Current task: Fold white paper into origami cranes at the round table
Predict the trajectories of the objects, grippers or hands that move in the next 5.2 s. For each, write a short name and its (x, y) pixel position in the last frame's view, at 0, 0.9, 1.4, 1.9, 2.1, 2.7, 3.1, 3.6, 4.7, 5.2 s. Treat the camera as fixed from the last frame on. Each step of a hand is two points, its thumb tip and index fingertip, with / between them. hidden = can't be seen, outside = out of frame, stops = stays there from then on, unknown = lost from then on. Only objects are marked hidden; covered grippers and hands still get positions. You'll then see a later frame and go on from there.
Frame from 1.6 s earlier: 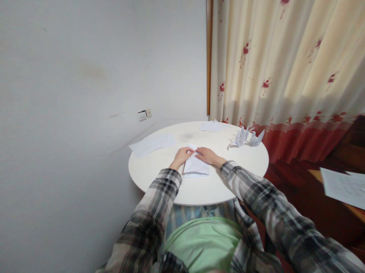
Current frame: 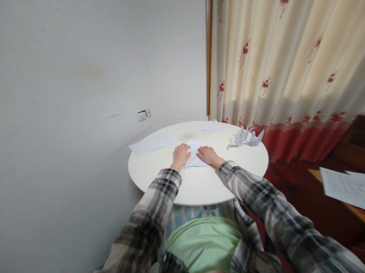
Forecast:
white folded origami paper: (194, 155) (196, 155) (195, 155) (195, 154) (195, 154) (195, 155) (196, 155) (193, 148) (195, 154) (195, 153)
left hand: (190, 152)/(191, 149) (198, 154)/(194, 149) (190, 152)/(188, 149) (198, 155)/(197, 151) (193, 152)/(190, 149) (194, 152)/(191, 149) (194, 154)/(194, 150) (202, 157)/(202, 152) (193, 153)/(191, 149) (193, 153)/(189, 148)
right hand: (197, 154)/(198, 152) (200, 152)/(199, 152) (199, 153)/(199, 152) (199, 153)/(199, 153) (199, 153)/(199, 152) (199, 153)/(199, 151) (199, 153)/(199, 152) (202, 152)/(199, 151) (198, 153)/(200, 148) (199, 154)/(201, 140)

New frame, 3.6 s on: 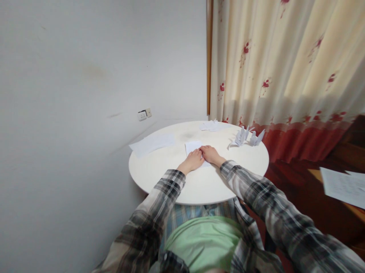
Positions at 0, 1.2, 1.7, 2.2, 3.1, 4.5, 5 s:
white folded origami paper: (194, 148) (196, 154) (196, 153) (195, 151) (198, 157) (201, 154) (201, 156)
left hand: (203, 157)/(202, 151) (193, 153)/(192, 149) (194, 153)/(190, 148) (192, 147)/(184, 142) (197, 151)/(197, 149) (193, 148)/(194, 148) unknown
right hand: (203, 152)/(200, 151) (199, 153)/(201, 148) (200, 154)/(202, 140) (201, 151)/(201, 147) (202, 151)/(201, 149) stops

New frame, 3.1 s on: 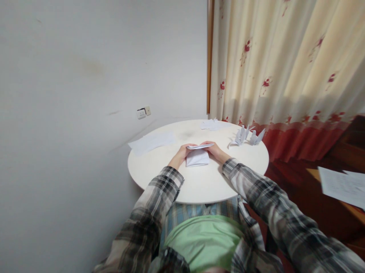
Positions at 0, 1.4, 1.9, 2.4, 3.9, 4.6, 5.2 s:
white folded origami paper: (197, 155) (200, 152) (201, 153) (201, 151) (202, 147) (201, 144) (200, 141)
right hand: (201, 149)/(201, 147) (200, 148)/(202, 145) (202, 145)/(204, 146) (203, 144)/(205, 145) (204, 142)/(206, 141) (202, 147)/(203, 143) (203, 145)/(204, 142)

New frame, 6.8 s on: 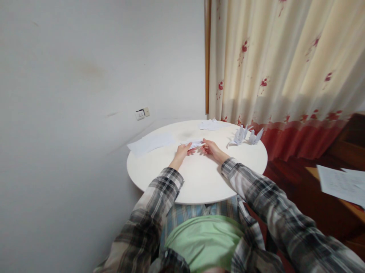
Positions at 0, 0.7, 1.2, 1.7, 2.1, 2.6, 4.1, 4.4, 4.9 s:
white folded origami paper: (196, 144) (195, 142) (194, 146) (196, 154) (197, 152) (195, 148) (193, 154) stops
left hand: (192, 142)/(195, 147) (193, 141)/(193, 151) (183, 137)/(182, 136) (195, 149)/(194, 141) (195, 152)/(197, 150) (195, 152)/(199, 149) (191, 151)/(195, 146) stops
right hand: (203, 140)/(202, 144) (201, 148)/(202, 143) (206, 147)/(204, 145) (204, 147)/(203, 147) (206, 147)/(207, 141) (200, 151)/(199, 137) (196, 155)/(192, 153) (198, 153)/(193, 153) (201, 151)/(196, 152)

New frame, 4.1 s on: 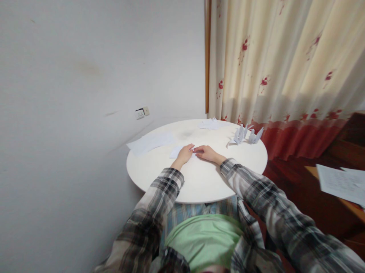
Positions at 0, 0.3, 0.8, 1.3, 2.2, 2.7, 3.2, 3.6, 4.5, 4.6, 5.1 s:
white folded origami paper: (193, 153) (193, 154) (194, 153) (195, 151) (197, 151) (191, 143) (193, 145) (189, 146) (195, 152) stops
left hand: (192, 150)/(195, 146) (192, 150)/(194, 146) (194, 151)/(195, 148) (194, 151)/(195, 148) (203, 155)/(200, 147) (193, 144)/(195, 146) (187, 139)/(191, 140) (181, 140)/(183, 140) (186, 150)/(175, 139) (186, 151)/(184, 141) (195, 150)/(195, 149)
right hand: (197, 154)/(192, 153) (198, 152)/(193, 153) (201, 151)/(196, 151) (197, 153)/(199, 144) (200, 146)/(199, 148) (205, 137)/(201, 142) (204, 139)/(203, 145) (199, 145)/(201, 148) (201, 146)/(201, 143) (201, 146)/(201, 144) (202, 143)/(201, 144)

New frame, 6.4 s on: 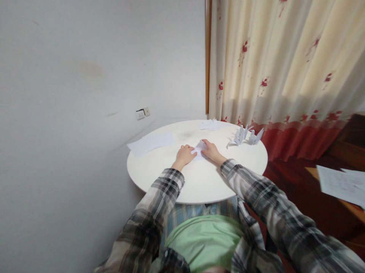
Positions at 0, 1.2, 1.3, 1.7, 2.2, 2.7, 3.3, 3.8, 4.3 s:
right hand: (203, 152)/(200, 141) (194, 154)/(193, 156) (194, 153)/(194, 155) (199, 154)/(194, 154) (200, 153)/(195, 153) (199, 153)/(194, 153) (199, 151)/(196, 152) (194, 159)/(194, 154) (194, 156)/(195, 153)

